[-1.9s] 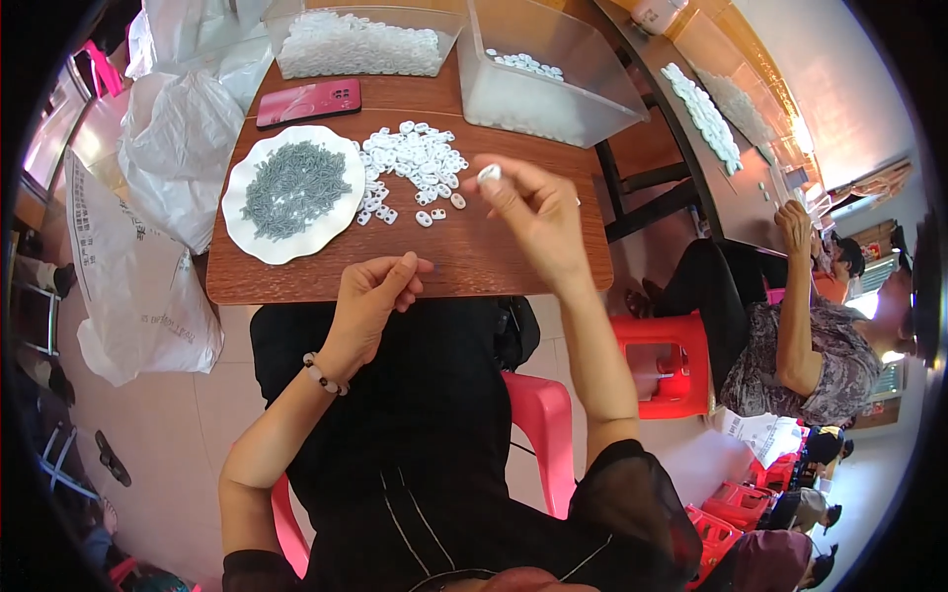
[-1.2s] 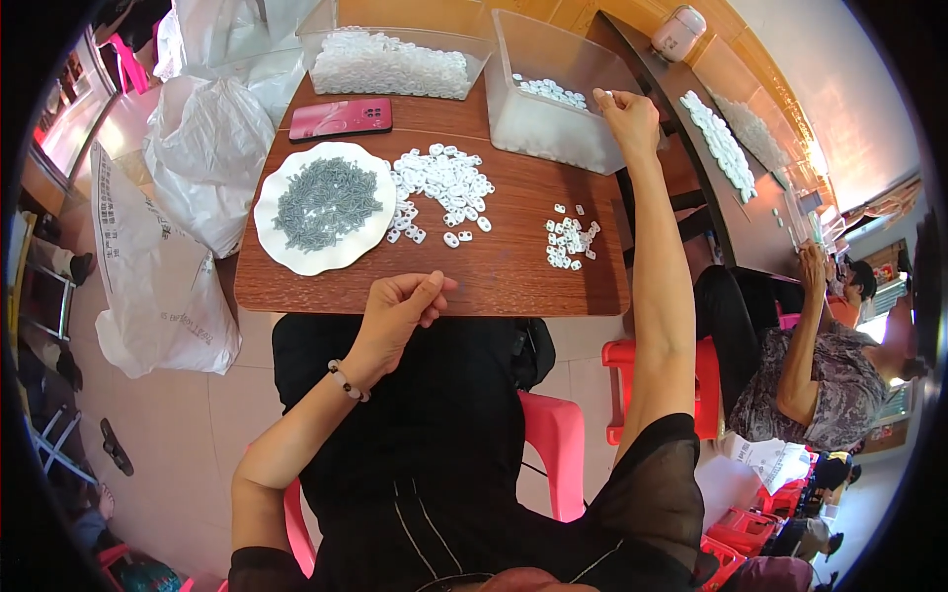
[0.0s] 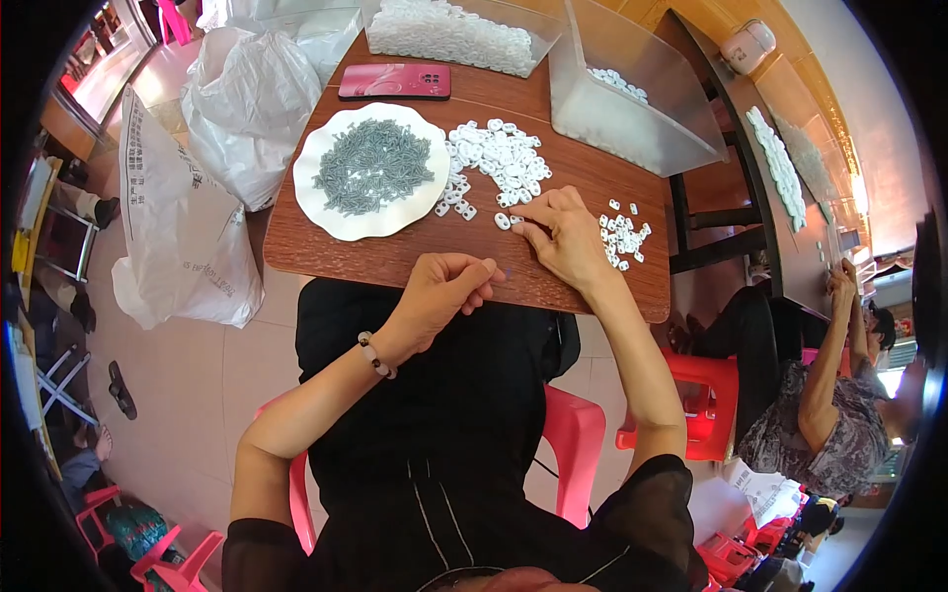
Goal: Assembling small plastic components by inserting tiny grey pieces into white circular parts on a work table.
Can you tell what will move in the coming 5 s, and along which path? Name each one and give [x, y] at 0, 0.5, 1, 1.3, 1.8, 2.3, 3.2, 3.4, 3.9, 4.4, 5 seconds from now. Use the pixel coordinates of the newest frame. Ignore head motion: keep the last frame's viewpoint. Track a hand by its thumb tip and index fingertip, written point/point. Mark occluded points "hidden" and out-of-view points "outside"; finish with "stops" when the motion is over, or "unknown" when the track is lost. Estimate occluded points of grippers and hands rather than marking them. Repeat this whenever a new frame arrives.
white oval plastic shell: [502, 221] [502, 221] [502, 221] [504, 222] [504, 236] [499, 243] stops
small white plastic insert: [515, 221] [506, 241] [532, 268] [544, 271] [542, 267] [536, 259] [535, 266] [535, 262] [438, 191] hidden hidden
left hand: [491, 263]/[501, 283] [493, 258]/[500, 266] [487, 254]/[490, 239] [505, 233]/[502, 214] [499, 242]/[506, 229] [490, 219]/[497, 209] [385, 160]/[378, 158] [377, 156]/[376, 158] [386, 158]/[386, 164] [398, 166]/[398, 172] [389, 153]/[387, 169]
right hand: [525, 224]/[522, 212] [519, 239]/[511, 228] [537, 263]/[533, 260] [551, 262]/[544, 258] [541, 264]/[538, 260] [540, 259]/[536, 249] [538, 268]/[537, 259] [536, 264]/[535, 259] [454, 195]/[446, 190] [412, 174]/[409, 175] [405, 166]/[405, 167]

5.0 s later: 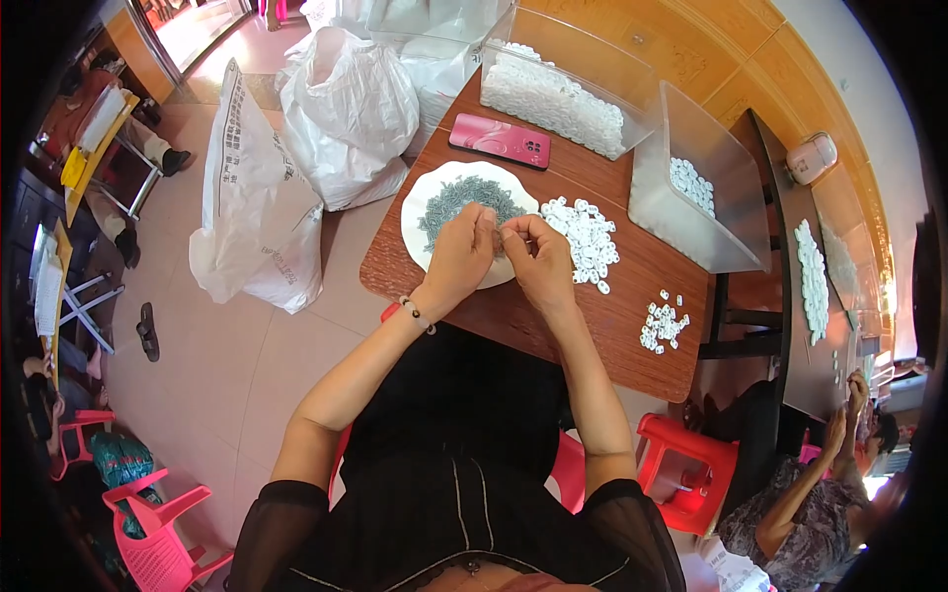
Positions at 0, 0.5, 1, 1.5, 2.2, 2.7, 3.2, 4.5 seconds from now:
left hand: [493, 216]/[487, 228] [504, 235]/[499, 238] [534, 277]/[532, 283] [543, 292]/[542, 293] [561, 303]/[560, 308] [574, 310]/[570, 316] [572, 313]/[570, 318] [569, 316]/[566, 323]
right hand: [505, 231]/[503, 231] [520, 242]/[522, 240] [547, 283]/[550, 277] [562, 299]/[557, 299] [581, 308]/[574, 308] [593, 316]/[586, 319] [592, 318]/[586, 322] [586, 321]/[583, 326]

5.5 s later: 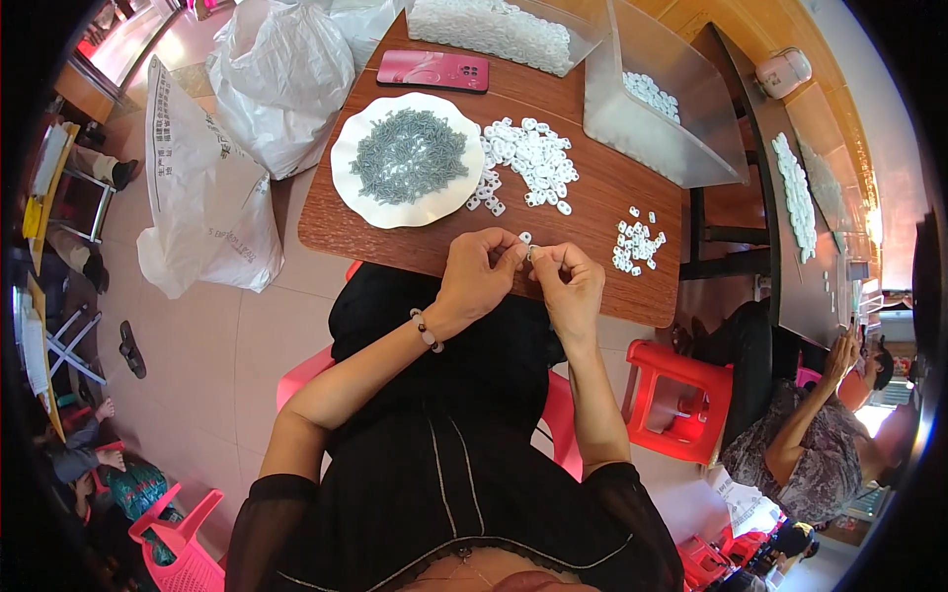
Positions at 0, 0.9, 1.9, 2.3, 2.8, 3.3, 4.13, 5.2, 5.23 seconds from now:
small white plastic insert: [532, 253] [534, 247] [552, 255] [552, 253] [552, 253] [552, 253] [552, 253] [547, 246] [547, 247]
left hand: [522, 248]/[522, 252] [526, 242]/[528, 250] [511, 248]/[517, 240] [512, 258]/[519, 247] [510, 263]/[517, 257] [511, 270]/[517, 266] [500, 279]/[504, 286] [499, 271]/[502, 277] [500, 270]/[502, 277]
right hand: [538, 250]/[535, 259] [542, 244]/[535, 253] [559, 254]/[562, 253] [523, 278]/[527, 264] [525, 277]/[528, 268] [525, 282]/[528, 277] [538, 288]/[540, 279] [556, 252]/[562, 248] [555, 252]/[561, 249]

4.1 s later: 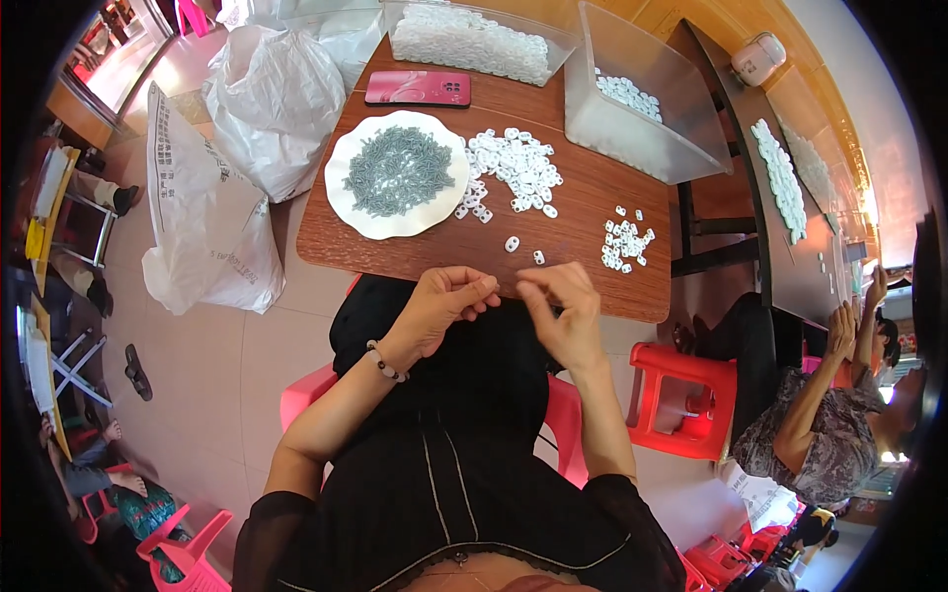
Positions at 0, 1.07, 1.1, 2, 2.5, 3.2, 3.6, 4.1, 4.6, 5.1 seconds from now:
small white plastic insert: [539, 258] [535, 249] [535, 250] [528, 268] [527, 281] [523, 284] stops
left hand: [489, 282]/[494, 290] [489, 274]/[492, 281] [489, 274]/[492, 281] [503, 267]/[506, 275] [514, 275]/[516, 282] [511, 280]/[510, 285] [509, 282]/[509, 287] [506, 271]/[509, 284] [508, 266]/[512, 277] [509, 262]/[513, 276]
right hand: [527, 288]/[528, 279] [544, 255]/[550, 251] [543, 255]/[549, 252] [534, 269]/[537, 269] [534, 282]/[531, 287] [529, 285]/[529, 291] [522, 285]/[522, 291] stops

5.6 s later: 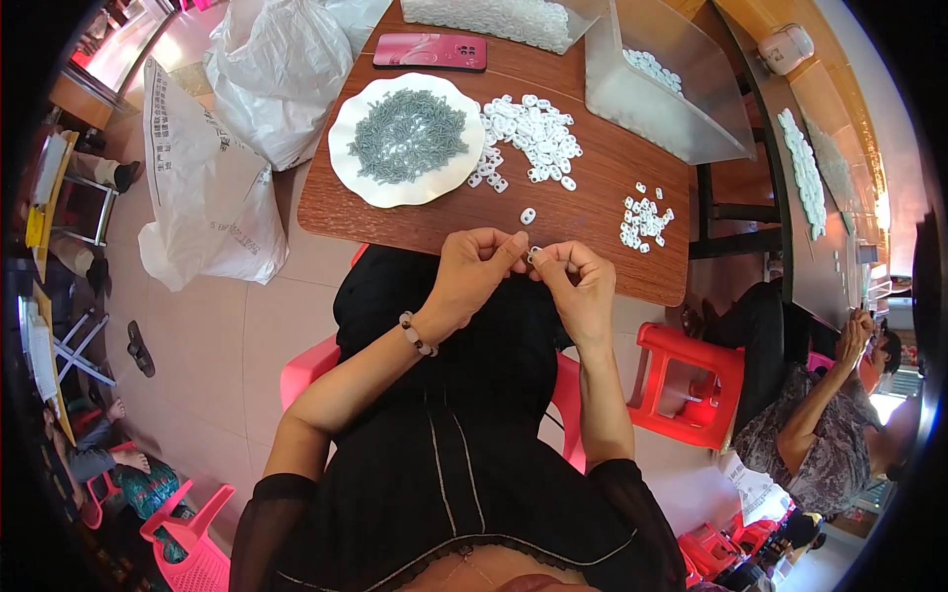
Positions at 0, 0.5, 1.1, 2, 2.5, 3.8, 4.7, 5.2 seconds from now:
small white plastic insert: [533, 256] [531, 257] [530, 253] [530, 253] hidden [530, 251] [544, 239] [563, 233]
left hand: [524, 238]/[525, 254] [523, 245]/[522, 255] [522, 243]/[525, 256] [522, 238]/[524, 253] [523, 238]/[522, 256] [524, 240]/[522, 254] [512, 235]/[519, 237] [500, 237]/[509, 214]

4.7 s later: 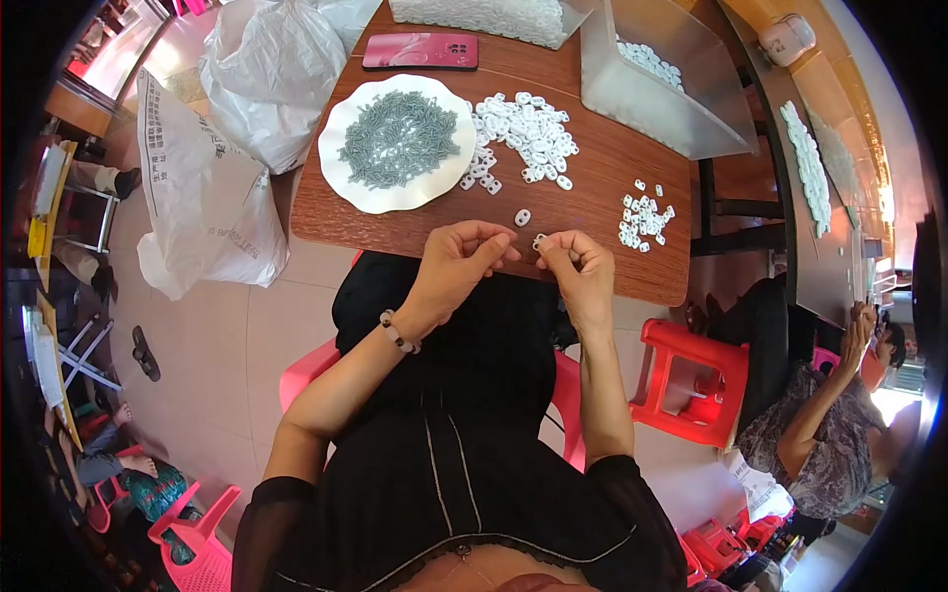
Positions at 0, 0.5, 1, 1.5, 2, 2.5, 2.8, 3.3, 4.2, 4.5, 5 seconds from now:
small white plastic insert: [539, 241] [559, 234] [561, 236] [561, 236] hidden hidden hidden hidden hidden hidden hidden
small white plastic insert: hidden hidden hidden hidden hidden [526, 174] [527, 175] [533, 214] [530, 227] [532, 233] [528, 239]
left hand: [506, 238]/[514, 239] [493, 241]/[502, 216] [507, 268]/[515, 236] [458, 251]/[470, 265] [453, 241]/[460, 250] [462, 243]/[466, 253] [477, 236]/[483, 245] [482, 229]/[487, 239] [491, 230]/[494, 241] [498, 229]/[502, 238] [510, 230]/[514, 238]
right hand: [544, 243]/[541, 249] [566, 240]/[572, 244] [508, 284]/[513, 274] [486, 260]/[490, 257] [524, 205]/[533, 196] [532, 176]/[539, 174] [531, 180]/[539, 177] [540, 206]/[531, 199] [539, 226]/[527, 225] [536, 231]/[525, 226] [534, 237]/[527, 239]

